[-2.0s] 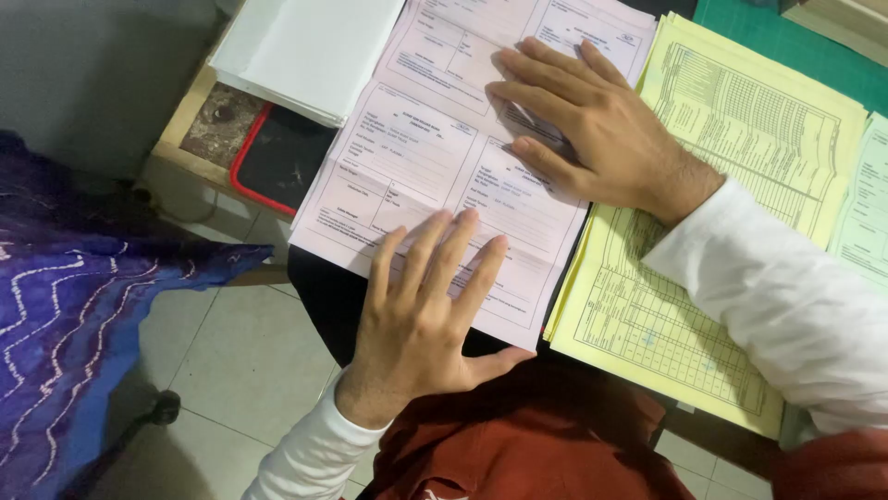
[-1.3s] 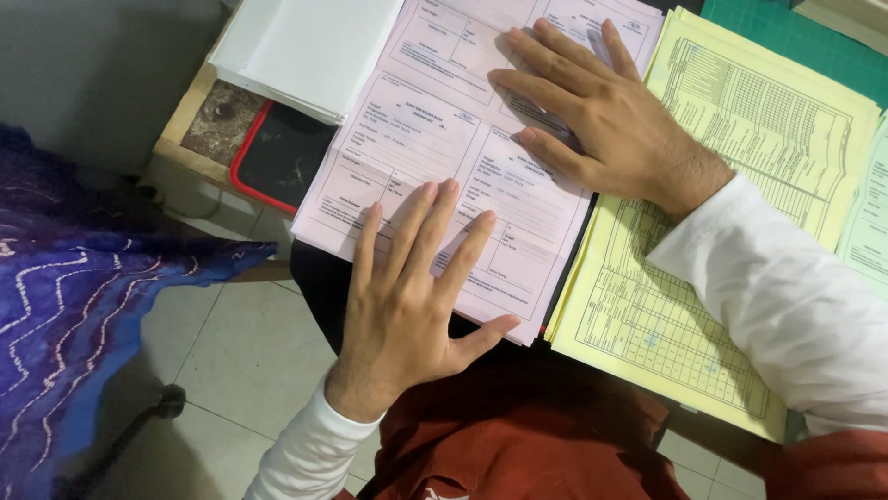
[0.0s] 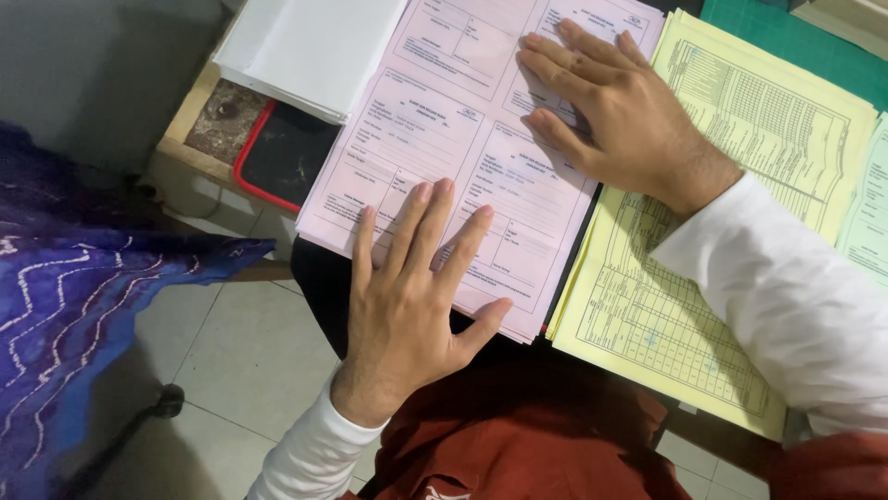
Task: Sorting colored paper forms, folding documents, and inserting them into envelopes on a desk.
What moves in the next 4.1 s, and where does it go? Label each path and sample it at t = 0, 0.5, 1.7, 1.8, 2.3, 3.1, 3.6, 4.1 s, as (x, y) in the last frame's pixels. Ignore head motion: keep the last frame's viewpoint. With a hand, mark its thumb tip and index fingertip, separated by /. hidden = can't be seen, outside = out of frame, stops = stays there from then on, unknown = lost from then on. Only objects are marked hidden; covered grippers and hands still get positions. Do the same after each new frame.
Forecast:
left hand: (513, 300)/(488, 207) (503, 304)/(485, 214) (534, 262)/(436, 163) (521, 230)/(455, 125) (524, 281)/(449, 158) (511, 213)/(411, 149) (472, 250)/(408, 170) (403, 184)/(485, 2)
right hand: (532, 119)/(522, 50) (458, 189)/(465, 38) (471, 203)/outside (473, 202)/outside (472, 204)/outside (488, 157)/(498, 26) (451, 142)/(459, 15) (458, 175)/(500, 5)

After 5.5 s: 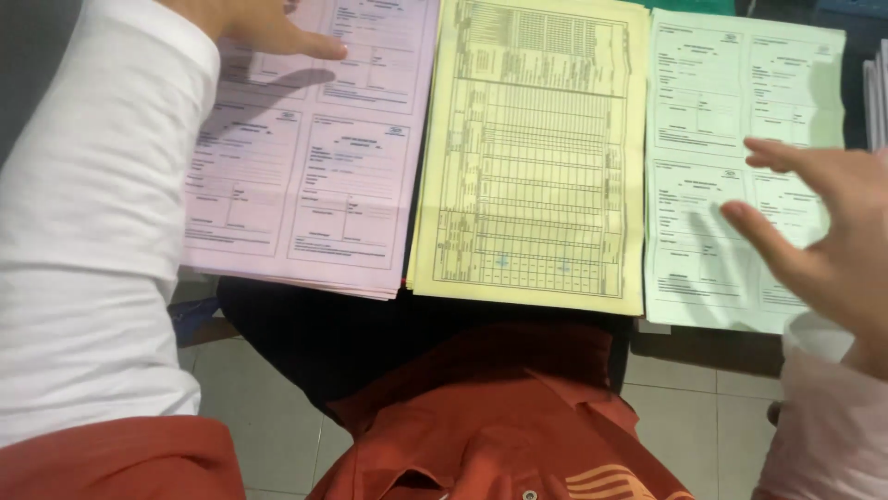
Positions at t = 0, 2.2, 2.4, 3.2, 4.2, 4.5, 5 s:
white envelope: hidden outside (699, 96) (640, 86) (643, 94) (638, 93) (615, 85)
left hand: (350, 51)/(294, 3) (629, 77)/(591, 109) (605, 33)/outside (622, 46)/(582, 82) (606, 13)/(561, 63) (605, 21)/(550, 66) (590, 8)/(527, 56)
right hand: (721, 211)/(748, 137) outside (810, 129)/(837, 153) (697, 74)/outside (700, 70)/(680, 75) (668, 87)/(651, 83) (725, 53)/(745, 90)

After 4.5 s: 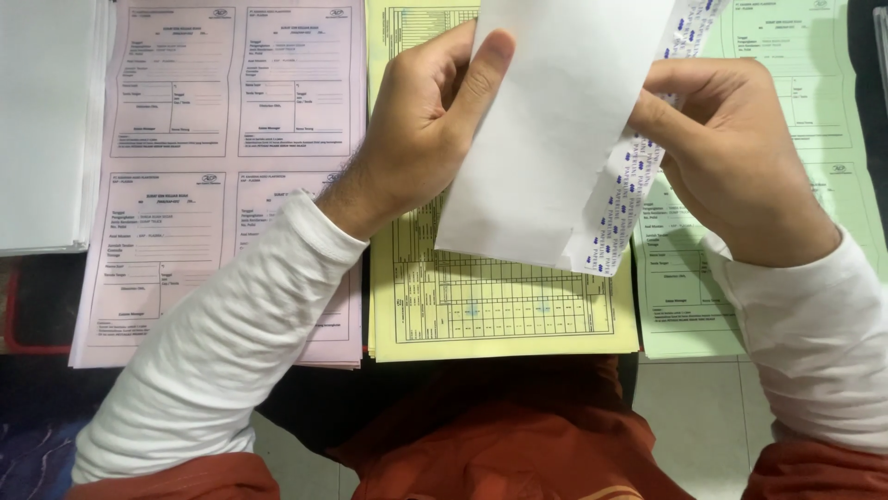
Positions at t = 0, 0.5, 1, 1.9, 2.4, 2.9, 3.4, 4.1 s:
white envelope: (569, 118) (541, 112) (524, 120) (498, 106) (477, 97) (495, 20) (595, 50) (596, 78)
green material request form: hidden (643, 112) (599, 134) (599, 127) (614, 103) (630, 224) stops
left hand: (507, 46)/(457, 101) (493, 27)/(433, 89) (488, 37)/(437, 96) (462, 9)/(424, 65) outside/(406, 60) outside (429, 2)/outside (506, 185)/outside
right hand: (606, 103)/(588, 96) (672, 48)/(701, 91) (625, 68)/(633, 119) (614, 79)/(616, 79) (643, 73)/(677, 70) (699, 10)/outside (680, 57)/outside (725, 25)/outside

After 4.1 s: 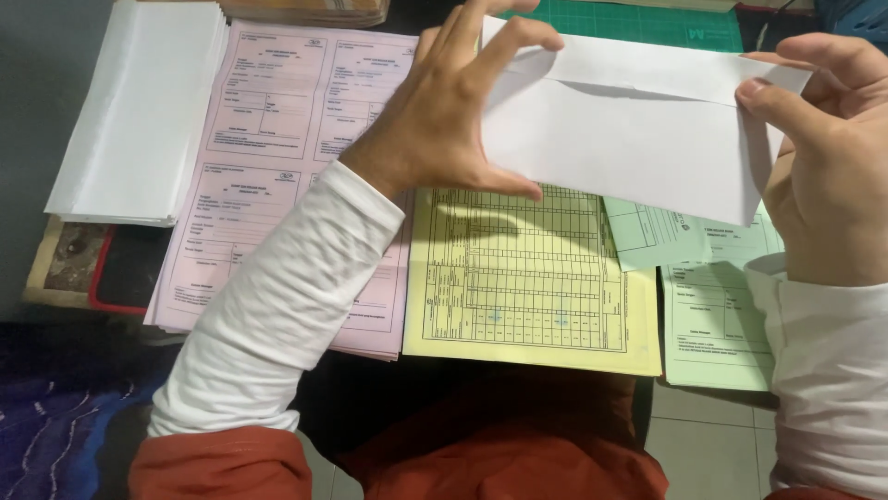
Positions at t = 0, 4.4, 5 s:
white envelope: (631, 118) (134, 109) (134, 109)
green material request form: (658, 233) (658, 233) (648, 128)
left hand: (543, 205)/(549, 45) (519, 32)/outside (492, 181)/(506, 127)
right hand: (748, 83)/(791, 49) (591, 189)/(629, 107) (621, 161)/(660, 85)

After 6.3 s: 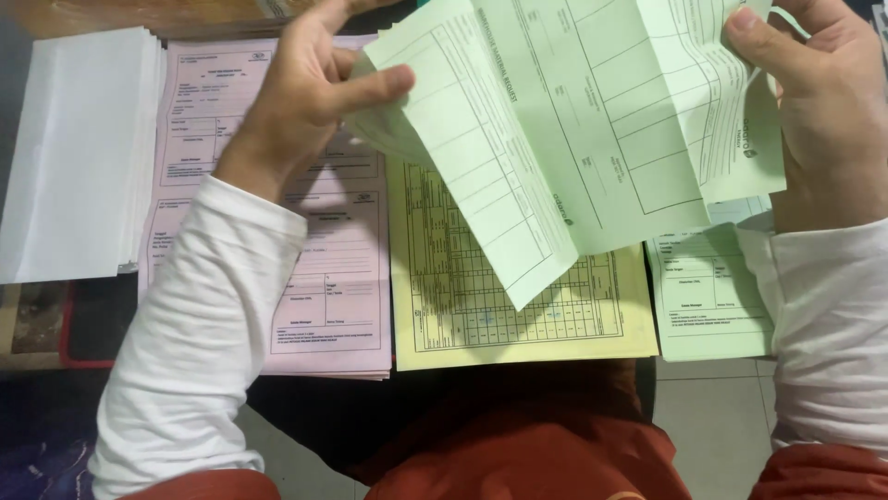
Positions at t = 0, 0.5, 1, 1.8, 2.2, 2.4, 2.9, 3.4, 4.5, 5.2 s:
green material request form: (583, 118) (617, 87) (597, 112) (548, 124) (539, 87) (564, 94) (556, 91) (707, 176) (787, 181) (789, 171)
left hand: (406, 79)/outside (435, 78)/(433, 51) (433, 72)/(462, 35) (442, 74)/(416, 16) (338, 13)/(305, 17) (371, 44)/outside (421, 91)/(414, 57) (460, 109)/(462, 79) (674, 221)/(746, 218) (702, 235)/(758, 218)
right hand: (728, 15)/outside (718, 15)/(722, 2) (705, 47)/(650, 21) (655, 91)/(612, 62) (735, 39)/(766, 61) (773, 35)/(812, 44) (557, 235)/(613, 145) (765, 281)/(786, 220) outside (848, 308)/(817, 301)

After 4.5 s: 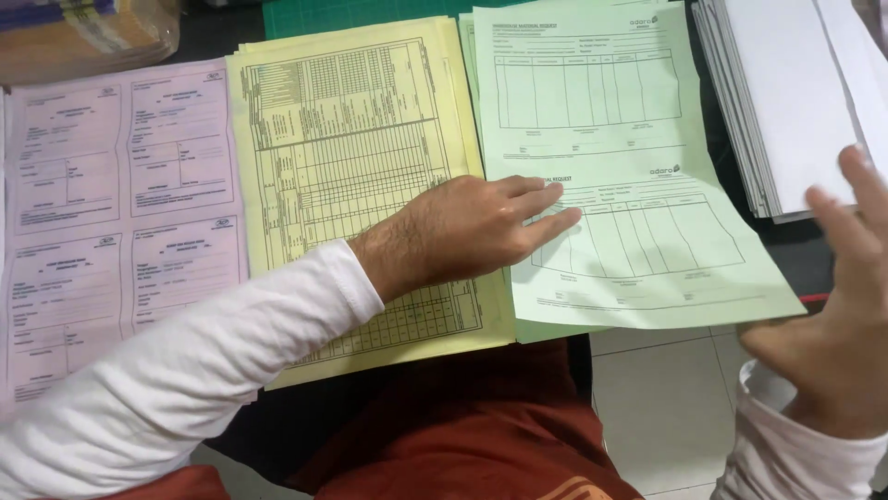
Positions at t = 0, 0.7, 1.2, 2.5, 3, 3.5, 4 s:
left hand: (517, 215)/(571, 207) (539, 226)/(585, 206) (587, 121)/(583, 63) (610, 134)/(625, 48) (601, 99)/(584, 8) (626, 150)/(677, 110) (615, 134)/(649, 82)
right hand: (773, 304)/(820, 192) (657, 285)/(626, 282) (649, 298)/(614, 287) (569, 265)/(579, 187) (568, 292)/(583, 190) (565, 294)/(576, 191) (582, 333)/(626, 212)

